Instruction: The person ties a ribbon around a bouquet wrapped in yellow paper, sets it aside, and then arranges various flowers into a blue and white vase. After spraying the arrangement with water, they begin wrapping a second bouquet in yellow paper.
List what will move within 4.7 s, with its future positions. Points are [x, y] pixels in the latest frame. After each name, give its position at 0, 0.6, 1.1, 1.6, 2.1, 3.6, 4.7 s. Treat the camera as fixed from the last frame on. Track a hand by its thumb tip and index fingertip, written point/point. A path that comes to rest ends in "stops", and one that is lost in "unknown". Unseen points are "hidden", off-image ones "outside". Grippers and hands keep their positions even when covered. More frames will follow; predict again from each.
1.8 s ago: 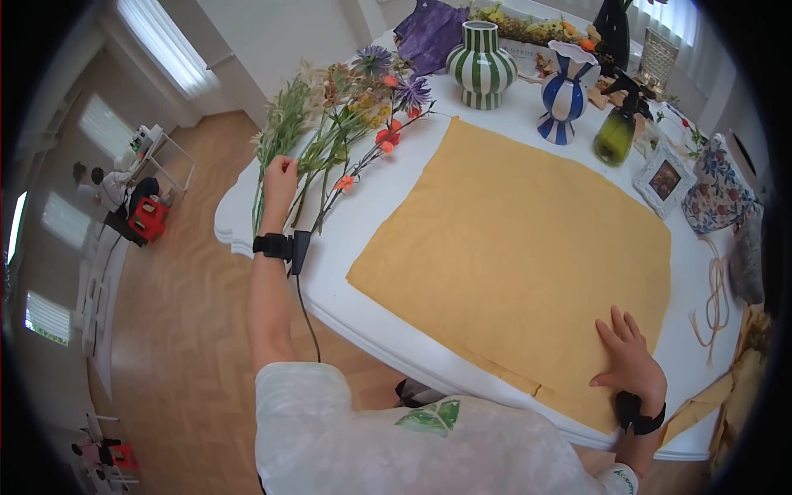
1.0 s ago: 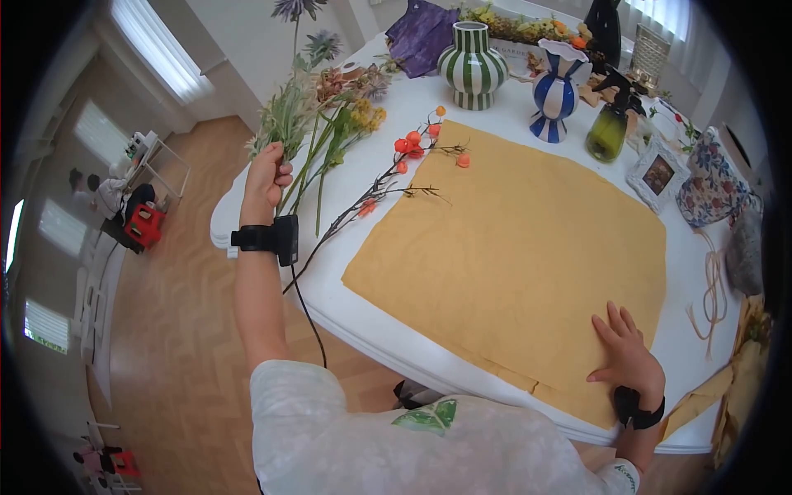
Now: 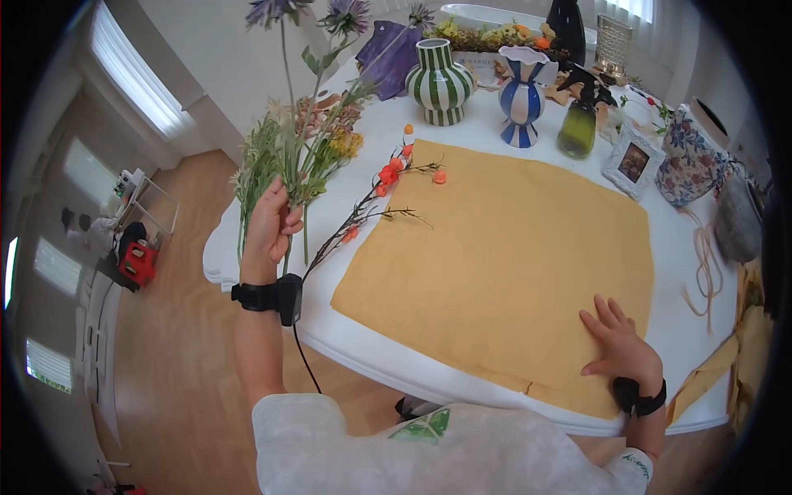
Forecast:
purple flower stem: [297, 130] [528, 210] [559, 242] [546, 241] [550, 261] [537, 255] [564, 272]
left hand: [287, 183]/[300, 174] [468, 250]/[478, 237] [491, 274]/[511, 260] [488, 266]/[503, 243] [488, 269]/[499, 253] [462, 273]/[458, 263] [263, 219]/[244, 219]
right hand: [588, 378]/[587, 315] [579, 325]/[592, 252] [619, 248]/[602, 222] [606, 248]/[590, 237] [580, 269]/[574, 267] [575, 274]/[565, 289] [561, 256]/[561, 238]

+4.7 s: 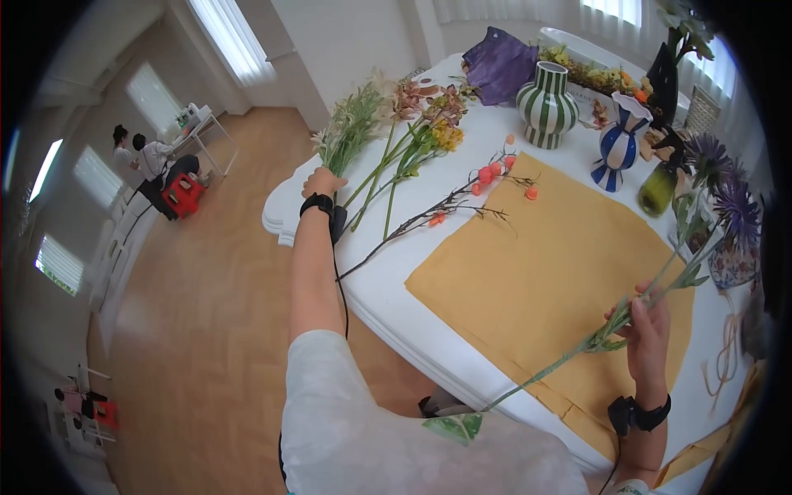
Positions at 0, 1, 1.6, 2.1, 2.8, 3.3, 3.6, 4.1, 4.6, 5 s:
purple flower stem: [625, 317] [595, 284] [436, 203] [418, 169] stops
bunch of white lilies: [345, 139] [326, 115] [295, 113] [327, 153] [671, 217] [715, 231] [713, 220] [713, 195] [716, 163] [712, 161]
left hand: [346, 184]/[324, 178] [321, 154]/[315, 163] [301, 182]/[300, 200] [318, 272]/[329, 297] [622, 330]/[615, 324] [682, 306]/[686, 265] [696, 301]/[707, 227] [703, 277]/[706, 246] [703, 240]/[708, 218] [702, 239]/[703, 223]
right hand: [638, 299]/[639, 284] [603, 270]/[600, 259] [432, 182]/[432, 189] [411, 197]/[434, 183] [694, 242]/[679, 197] [714, 255]/[721, 242] [717, 250]/[725, 234] [713, 244]/[728, 204] [714, 191]/[724, 172] [710, 189]/[724, 170]

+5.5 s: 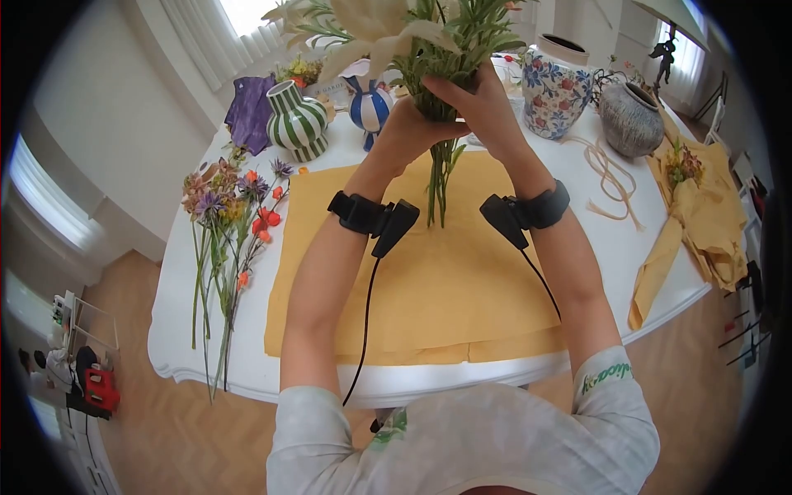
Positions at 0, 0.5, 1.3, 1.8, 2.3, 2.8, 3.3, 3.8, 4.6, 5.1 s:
bunch of white lilies: [443, 68] [439, 67] [477, 126] [471, 132] [492, 125] [520, 131] [483, 141] [451, 160] [485, 200] [501, 217]
yellow wrapping paper sheet: [417, 254] [417, 254] [417, 254] [417, 254] [417, 254] [417, 254] [417, 254] [430, 266] stops
left hand: [470, 131]/[459, 111] [461, 121]/[455, 101] [429, 172]/[416, 138] [413, 173]/[403, 143] [469, 181]/[450, 158] [500, 193]/[485, 169] [469, 178]/[459, 169] [432, 197]/[428, 190] [453, 237]/[438, 225] [465, 251]/[452, 239]
right hand: [427, 81]/[447, 60] [434, 98]/[455, 64] [484, 169]/[484, 138] [476, 200]/[469, 144] [488, 140]/[467, 109] [505, 134]/[489, 122] [516, 226]/[495, 174] [577, 322]/[563, 293] [571, 341]/[569, 334] [577, 340]/[568, 334]

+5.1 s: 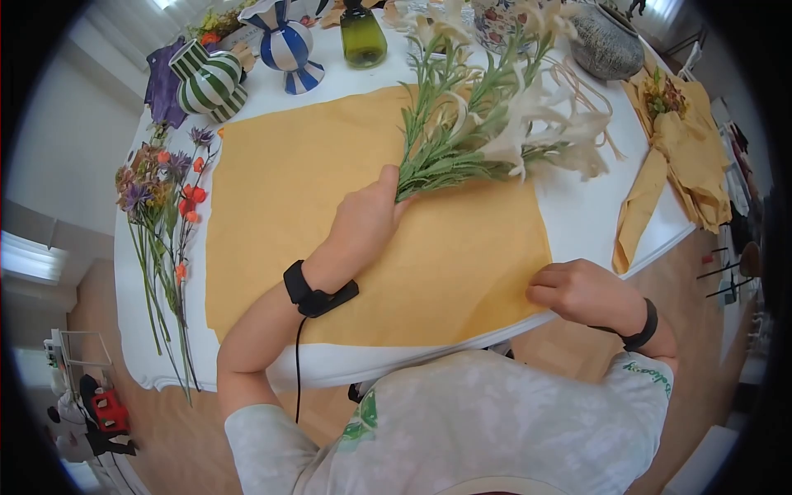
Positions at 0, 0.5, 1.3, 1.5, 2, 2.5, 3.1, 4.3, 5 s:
bunch of white lilies: [452, 151] [456, 161] [439, 146] [470, 140] [544, 73] [527, 106] [491, 137] [448, 168] [493, 102]
yellow wrapping paper sheet: [377, 217] [378, 218] [358, 209] [366, 211] [374, 206] [373, 197] [374, 199] [373, 220] [367, 198]
left hand: [410, 197]/[391, 185] [416, 203]/[396, 193] [412, 199]/[392, 187] [428, 192]/[405, 180] [441, 206]/[448, 204] [424, 211]/[432, 212] [436, 205]/[427, 191] [389, 226]/[378, 210] [395, 225]/[416, 206]
right hand: [557, 300]/[547, 293] [548, 278]/[539, 269] [447, 186]/[446, 174] [478, 244]/[487, 230] [423, 134]/[428, 124] [414, 126]/[415, 127] [453, 208]/[438, 177] [547, 298]/[533, 286] [383, 120]/[388, 117]

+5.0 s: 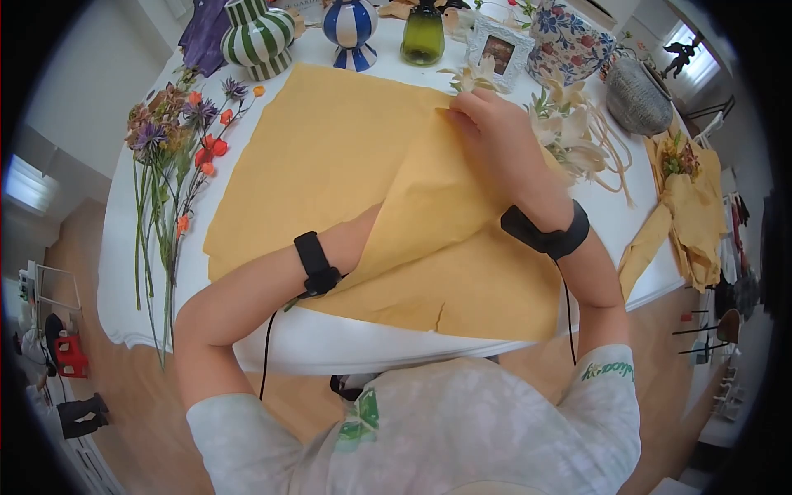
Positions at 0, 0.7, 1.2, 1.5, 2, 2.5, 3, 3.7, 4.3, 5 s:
bunch of white lilies: [547, 130] [501, 131] [495, 119] [489, 107] [558, 119] stops
yellow wrapping paper sheet: [384, 192] [365, 195] [360, 194] [354, 191] [361, 188] [363, 160] [388, 207] [396, 207] [459, 218] [482, 235]
left hand: [446, 220]/[461, 208] [397, 209]/[406, 188] [398, 254]/[399, 208] [391, 252]/[392, 206] [305, 104]/[289, 98] [300, 42]/[287, 43] [479, 76]/[450, 67] [384, 115]/[378, 129] [419, 142]/[439, 156] [456, 238]/[465, 180]
right hand: [455, 119]/[460, 117] [426, 170]/[435, 157] [420, 167]/[428, 153] [426, 222]/[417, 191] [434, 243]/[410, 199] [425, 247]/[414, 202] [435, 241]/[408, 191] [433, 239]/[405, 189] [462, 233]/[448, 188] [488, 234]/[486, 192]

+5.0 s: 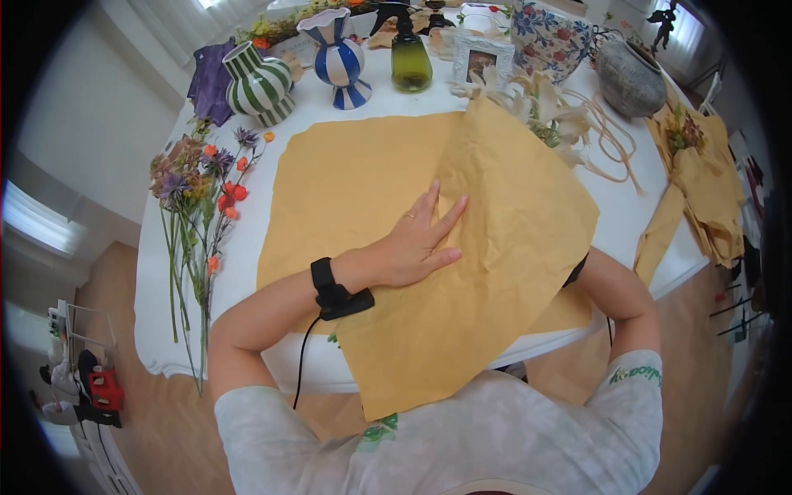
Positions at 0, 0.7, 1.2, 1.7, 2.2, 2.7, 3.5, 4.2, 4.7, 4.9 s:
bunch of white lilies: [538, 114] [538, 114] [538, 114] [541, 119] [555, 84] [372, 352] [442, 343] outside outside outside
yellow wrapping paper sheet: [483, 247] [483, 254] [469, 248] [463, 241] [474, 226] [507, 200] [536, 130] [517, 85] [574, 119] [587, 132]
left hand: [458, 253]/[461, 198] [454, 254]/[465, 202] [450, 254]/[455, 193] [451, 244]/[429, 217] [459, 222]/[451, 183] [511, 211]/[499, 163] [558, 188]/[540, 127] [535, 156]/[506, 102] [567, 211]/[546, 138] [569, 227]/[556, 148]
right hand: [486, 246]/[480, 206] [591, 193]/[588, 207] [555, 205]/[564, 215] [548, 193]/[549, 193] [565, 171]/[546, 171] [613, 139]/[589, 127] [590, 103]/[554, 99] [578, 134]/[585, 91] [621, 166]/[566, 107] [621, 176]/[577, 117]

